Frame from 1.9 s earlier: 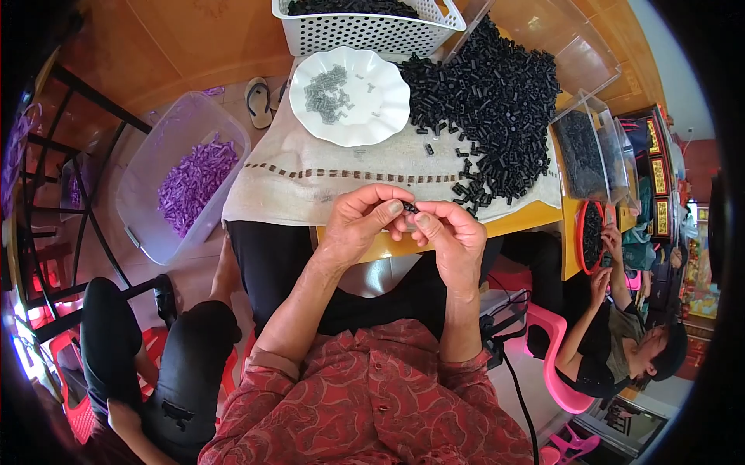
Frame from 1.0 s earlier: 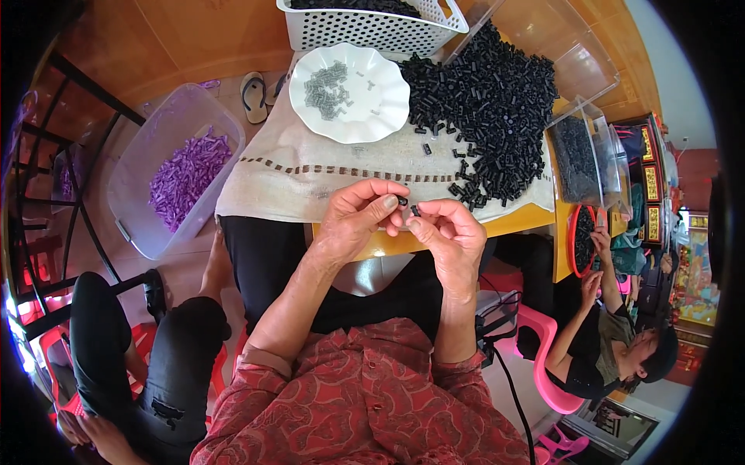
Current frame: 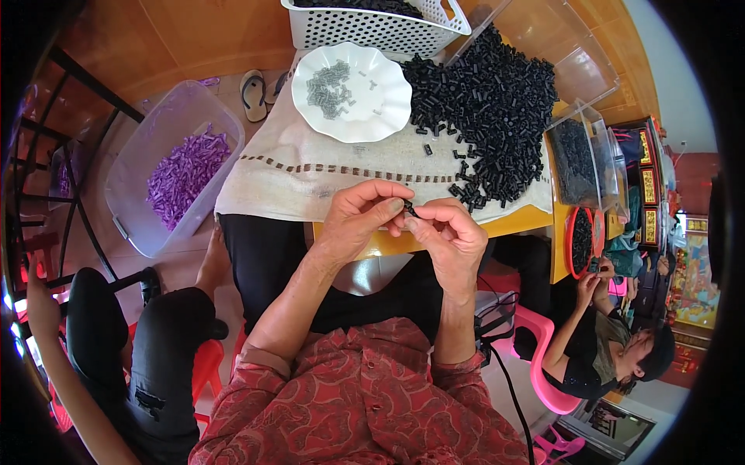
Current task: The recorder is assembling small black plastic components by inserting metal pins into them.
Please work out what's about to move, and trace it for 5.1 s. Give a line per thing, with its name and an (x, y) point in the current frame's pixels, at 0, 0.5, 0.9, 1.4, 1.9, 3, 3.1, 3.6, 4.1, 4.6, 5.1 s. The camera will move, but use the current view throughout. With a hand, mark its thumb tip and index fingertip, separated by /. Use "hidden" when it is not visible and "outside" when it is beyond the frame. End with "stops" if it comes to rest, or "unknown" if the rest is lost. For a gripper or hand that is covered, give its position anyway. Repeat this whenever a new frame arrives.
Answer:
black plastic component: (407, 206) (410, 208) (409, 209) (410, 210) (410, 213) (408, 205) (407, 206) (410, 212) (411, 212) (411, 220) (426, 232)
left hand: (396, 202)/(409, 195) (402, 207)/(414, 202) (400, 206)/(412, 203) (400, 206)/(412, 203) (404, 210)/(412, 208) (396, 202)/(406, 197) (397, 203)/(407, 199) (398, 205)/(411, 204) (401, 206)/(413, 206) (403, 216)/(413, 216) (413, 224)/(428, 224)
right hand: (414, 222)/(420, 211) (419, 220)/(424, 211) (421, 221)/(427, 212) (417, 220)/(422, 214) (418, 221)/(422, 216) (417, 218)/(418, 206) (417, 219)/(418, 208) (423, 220)/(422, 214) (419, 222)/(423, 217) (419, 230)/(425, 225) (437, 244)/(439, 236)

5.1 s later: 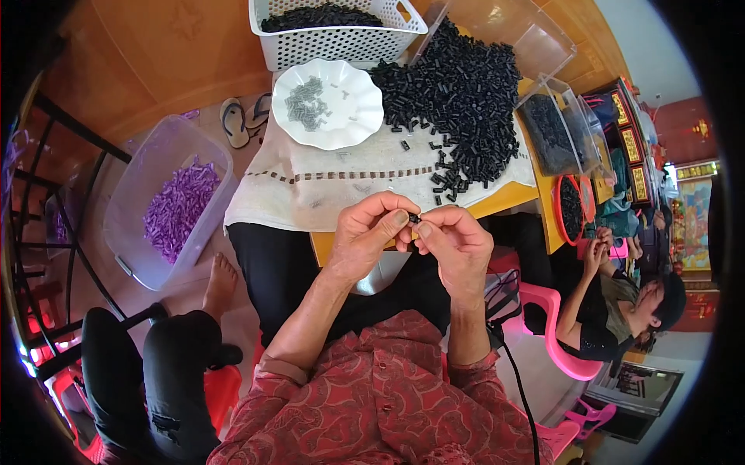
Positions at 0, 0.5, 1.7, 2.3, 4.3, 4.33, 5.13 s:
black plastic component: (413, 217) (418, 224) (441, 260) (433, 256) (411, 243) (411, 243) (419, 236)
left hand: (401, 213)/(414, 210) (409, 218)/(419, 218) (433, 255)/(444, 253) (421, 249)/(435, 241) (415, 268)/(416, 224) (415, 268)/(416, 225) (423, 267)/(420, 213)
right hand: (426, 227)/(426, 220) (427, 233)/(430, 229) (446, 266)/(456, 262) (432, 271)/(446, 260) (410, 259)/(420, 232) (410, 259)/(419, 232) (418, 252)/(428, 226)

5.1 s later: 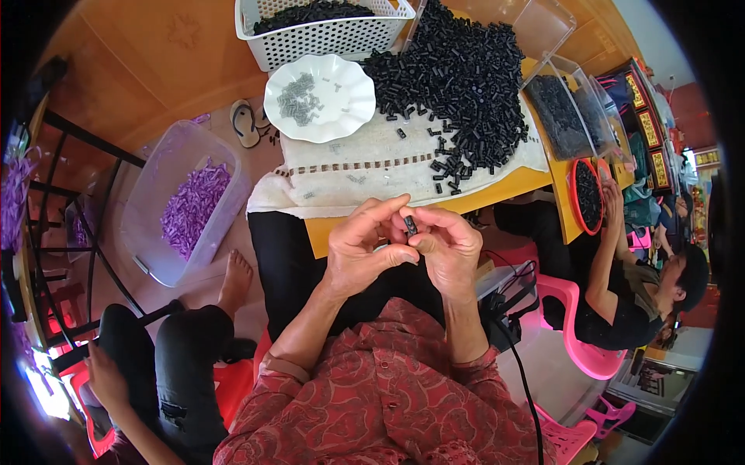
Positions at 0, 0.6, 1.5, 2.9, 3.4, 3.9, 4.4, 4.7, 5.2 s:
left hand: (415, 257)/(409, 201) (395, 220)/(398, 195) (271, 43)/(274, 42) (263, 224)/(261, 215) (273, 227)/(267, 218) (274, 228)/(269, 220) (276, 226)/(270, 219) (273, 225)/(267, 219) (282, 214)/(280, 206)
right hand: (410, 241)/(419, 213) (403, 236)/(409, 208) (388, 263)/(389, 252) (376, 279)/(374, 267) (424, 237)/(423, 242) (409, 275)/(401, 272) (417, 295)/(412, 285) (416, 296)/(410, 287) (413, 297)/(406, 291)

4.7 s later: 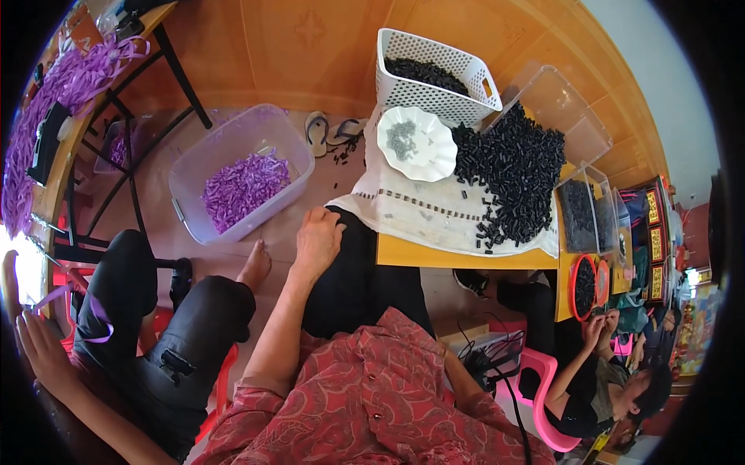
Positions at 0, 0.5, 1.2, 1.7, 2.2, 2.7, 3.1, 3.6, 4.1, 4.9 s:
left hand: (341, 228)/(338, 221) (362, 221)/(363, 214) (391, 222)/(393, 215) (405, 197)/(414, 187) (407, 197)/(405, 194) (406, 205)/(406, 201) (388, 206)/(394, 200) (413, 247)/(416, 240) (397, 241)/(401, 236) (393, 239)/(395, 234)
right hand: (418, 336)/(413, 329) (415, 336)/(409, 331) (422, 317)/(426, 320) (430, 294)/(434, 293) (439, 277)/(443, 277) (471, 258)/(473, 258) (454, 273)/(453, 260) (540, 365)/(582, 329) (530, 352)/(537, 283) (474, 225)/(475, 219)

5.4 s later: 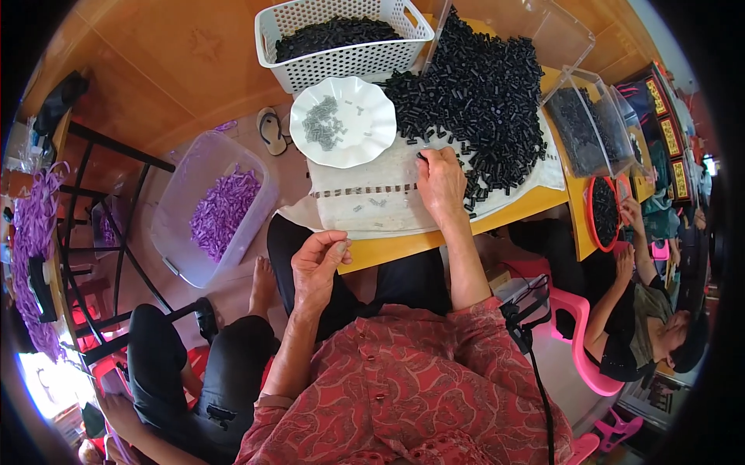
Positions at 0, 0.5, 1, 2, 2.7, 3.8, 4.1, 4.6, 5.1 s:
black plastic component: (421, 157) (402, 194) (375, 237) (369, 246) (364, 250) (380, 248) (383, 248) (378, 247) (374, 246)
left hand: (342, 245)/(343, 235) (351, 240)/(354, 230) (362, 235)/(366, 226) (364, 242)/(369, 230) (362, 246)/(366, 234) (369, 252)/(375, 242) (370, 252)/(375, 242) unknown
right hand: (423, 161)/(426, 156) (411, 201)/(407, 189) (387, 239)/(389, 218) (387, 234)/(386, 237) (380, 248)/(383, 248) (452, 218)/(453, 212) (467, 167)/(466, 156) (464, 104)/(474, 91) (446, 116)/(455, 115)

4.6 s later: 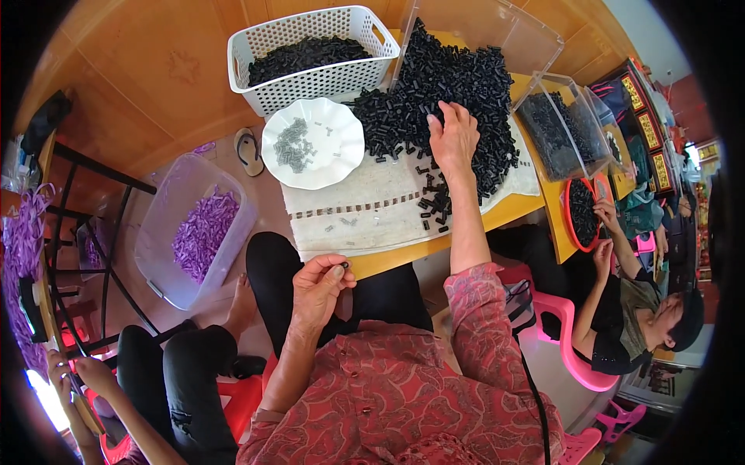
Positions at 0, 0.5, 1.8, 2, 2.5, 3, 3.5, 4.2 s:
right hand: (434, 118)/(443, 104) (416, 131)/(425, 130) (429, 193)/(430, 180) (434, 205)/(433, 197) (414, 199)/(412, 188) (420, 217)/(417, 207) (385, 211)/(385, 205) (380, 201)/(380, 200)

